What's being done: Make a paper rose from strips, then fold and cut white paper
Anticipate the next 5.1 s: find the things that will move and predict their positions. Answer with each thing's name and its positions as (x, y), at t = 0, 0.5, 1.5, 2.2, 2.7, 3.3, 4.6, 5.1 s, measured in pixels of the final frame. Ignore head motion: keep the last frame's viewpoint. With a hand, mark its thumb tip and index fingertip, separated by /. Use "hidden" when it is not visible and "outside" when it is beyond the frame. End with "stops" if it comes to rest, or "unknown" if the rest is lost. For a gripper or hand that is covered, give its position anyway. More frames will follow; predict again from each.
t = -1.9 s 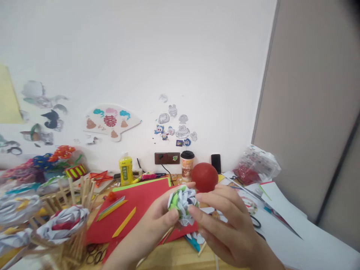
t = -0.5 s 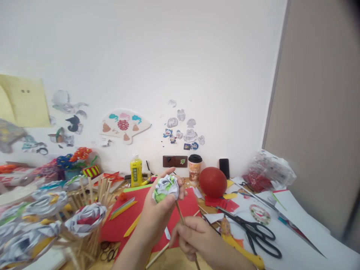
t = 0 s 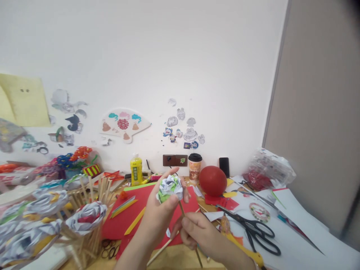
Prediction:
white and green paper rose on a stick: (170, 189) (183, 183) (147, 135) (82, 184) (78, 189) (79, 183) (224, 164) (220, 166)
left hand: (179, 192)/(177, 167) (193, 202)/(188, 176) outside (36, 200)/(52, 195) (35, 201)/(54, 198) (47, 198)/(63, 193) (164, 209)/(186, 183) (169, 204)/(183, 191)
right hand: (184, 217)/(173, 239) (190, 204)/(185, 219) (116, 162)/(112, 171) (91, 191)/(93, 175) (84, 193)/(80, 181) (77, 189)/(84, 173) (227, 163)/(222, 153) (221, 163)/(215, 155)

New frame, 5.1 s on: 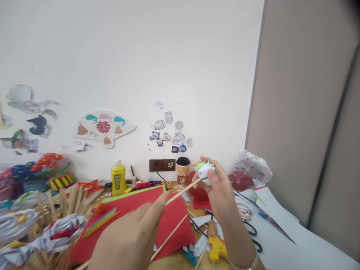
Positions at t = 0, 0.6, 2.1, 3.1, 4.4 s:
white and green paper rose on a stick: (205, 172) (203, 172) (174, 194) (151, 186) (87, 180)
left hand: (152, 217)/(168, 200) (155, 213)/(166, 200) (162, 205)/(161, 192) (139, 199)/(142, 198) (85, 177)/(93, 167)
right hand: (206, 168)/(201, 160) (206, 168)/(200, 159) (172, 206)/(171, 181) (149, 222)/(150, 193) (133, 230)/(132, 240)

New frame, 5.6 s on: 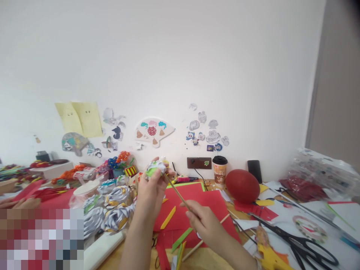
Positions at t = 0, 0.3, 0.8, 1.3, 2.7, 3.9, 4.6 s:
white and green paper rose on a stick: (156, 170) (158, 173) (190, 198) (186, 194) (120, 159) hidden (119, 141)
left hand: (161, 168)/(158, 157) (167, 174)/(163, 158) (204, 218)/(198, 173) (198, 212)/(190, 171) (136, 162)/(125, 157) (132, 192)/(139, 189) (120, 132)/(123, 135)
right hand: (186, 211)/(180, 209) (184, 217)/(180, 218) (189, 217)/(182, 222) unknown

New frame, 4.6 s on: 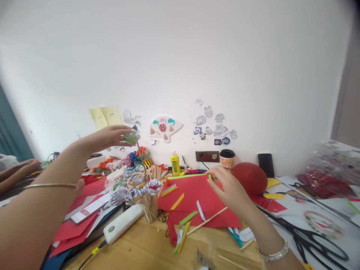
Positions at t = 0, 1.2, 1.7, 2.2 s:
white and green paper rose on a stick: (131, 137) (136, 166) (143, 168) (143, 168)
left hand: (132, 130)/(135, 132) (144, 164)/(141, 166) (147, 157)/(145, 160) (216, 260)/(217, 249)
right hand: (211, 179)/(206, 176) (210, 182)/(204, 182) (211, 182)/(205, 182) (222, 203)/(215, 202)

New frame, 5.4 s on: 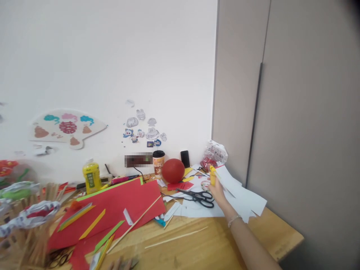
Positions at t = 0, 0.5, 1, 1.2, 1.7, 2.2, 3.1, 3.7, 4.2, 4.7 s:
yellow hot glue gun: (213, 175) (194, 179) (197, 183) (198, 184) (200, 187) stops
wooden stick: (135, 223) (135, 223) (135, 223) (135, 223) (132, 228) (128, 236) (163, 229) stops
long white folded paper strip: hidden hidden hidden (128, 262) (118, 250) outside outside (119, 263) outside (116, 235)
yellow folded paper strip: (105, 253) (105, 253) (105, 253) (104, 253) (101, 252) (98, 252) (101, 234) (124, 243) (93, 239) (91, 237)
right hand: (209, 184)/(209, 174) (203, 183)/(200, 177) unknown

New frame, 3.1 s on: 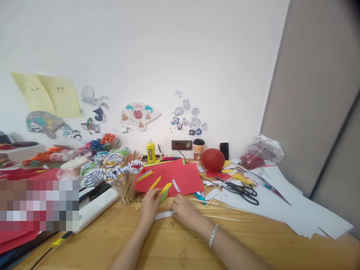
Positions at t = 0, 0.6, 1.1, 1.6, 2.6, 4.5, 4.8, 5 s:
long white folded paper strip: (164, 215) (174, 212) (165, 214) (171, 193) (166, 199) (178, 189) (174, 183) (171, 179)
yellow folded paper strip: (166, 188) (182, 199) (163, 189) (164, 187) hidden (175, 180) (171, 180) (169, 181)
short white folded paper strip: hidden hidden hidden hidden hidden (201, 170) (176, 179) (175, 188)
left hand: (161, 193)/(163, 191) (176, 201)/(178, 204) (163, 191)/(162, 197) (169, 190)/(167, 193) unknown
right hand: (171, 215)/(169, 212) (179, 199)/(176, 200) (172, 215)/(170, 211) (176, 200)/(173, 201) (173, 203)/(168, 194) (201, 176)/(198, 175) (179, 187)/(176, 187) (180, 189)/(178, 182)

